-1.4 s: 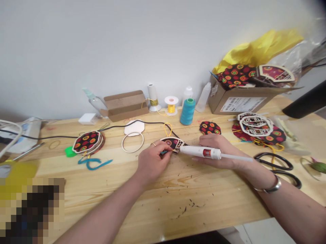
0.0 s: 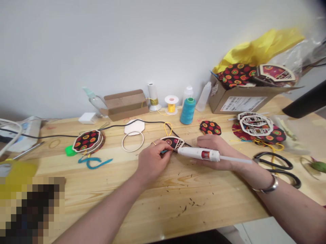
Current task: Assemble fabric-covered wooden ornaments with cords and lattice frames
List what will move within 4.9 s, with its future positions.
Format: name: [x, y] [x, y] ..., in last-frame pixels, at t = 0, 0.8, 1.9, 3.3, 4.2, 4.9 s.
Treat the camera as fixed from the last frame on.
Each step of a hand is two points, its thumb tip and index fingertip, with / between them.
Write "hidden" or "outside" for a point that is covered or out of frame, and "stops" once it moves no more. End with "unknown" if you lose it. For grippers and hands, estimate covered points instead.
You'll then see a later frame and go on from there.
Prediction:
white hot glue gun: [200, 154] [201, 152] [201, 153] [200, 152] [213, 147] [211, 124]
right hand: [193, 161]/[202, 157] [194, 161]/[204, 157] [193, 161]/[203, 157] [193, 160]/[205, 156] [200, 154]/[205, 148] [217, 131]/[214, 123]

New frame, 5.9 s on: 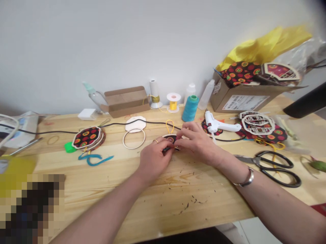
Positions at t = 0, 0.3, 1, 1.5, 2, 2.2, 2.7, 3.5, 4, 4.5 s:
right hand: [178, 143]/[174, 145] [178, 143]/[174, 145] [176, 143]/[175, 145] [179, 139]/[176, 141] [184, 136]/[186, 140] [185, 136]/[188, 141] [179, 143]/[181, 146] [176, 146]/[178, 150] [176, 146]/[178, 151] [182, 133]/[182, 138]

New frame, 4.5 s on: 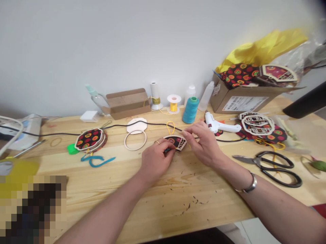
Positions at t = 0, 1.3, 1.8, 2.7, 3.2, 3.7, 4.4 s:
right hand: [182, 134]/[183, 138] [176, 145]/[176, 148] [176, 145]/[176, 149] [175, 145]/[175, 146] [175, 145]/[174, 146] [176, 145]/[175, 148] [177, 144]/[178, 148]

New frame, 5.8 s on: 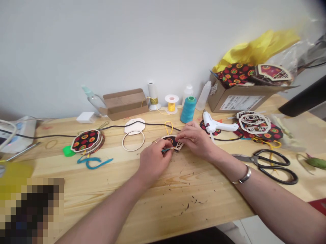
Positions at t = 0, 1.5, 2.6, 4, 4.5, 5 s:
right hand: [179, 138]/[175, 141] [189, 128]/[187, 132] [173, 147]/[172, 148] [178, 151]/[170, 139] [177, 150]/[171, 144] [176, 149]/[171, 142]

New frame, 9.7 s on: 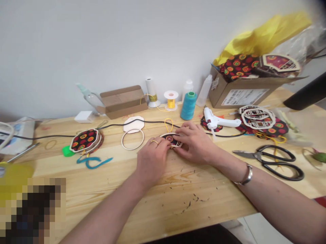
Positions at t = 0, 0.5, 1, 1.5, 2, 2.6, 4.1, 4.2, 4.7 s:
left hand: [168, 145]/[170, 145] [168, 145]/[170, 145] [169, 147]/[172, 146] [169, 149]/[171, 150] [167, 147]/[168, 149] [169, 145]/[169, 145] [164, 145]/[161, 131] stops
right hand: [175, 146]/[171, 140] [175, 147]/[172, 140] [174, 146]/[171, 140] [175, 147]/[172, 140] [175, 147]/[172, 140] [174, 146]/[172, 140] [177, 147]/[173, 126] stops

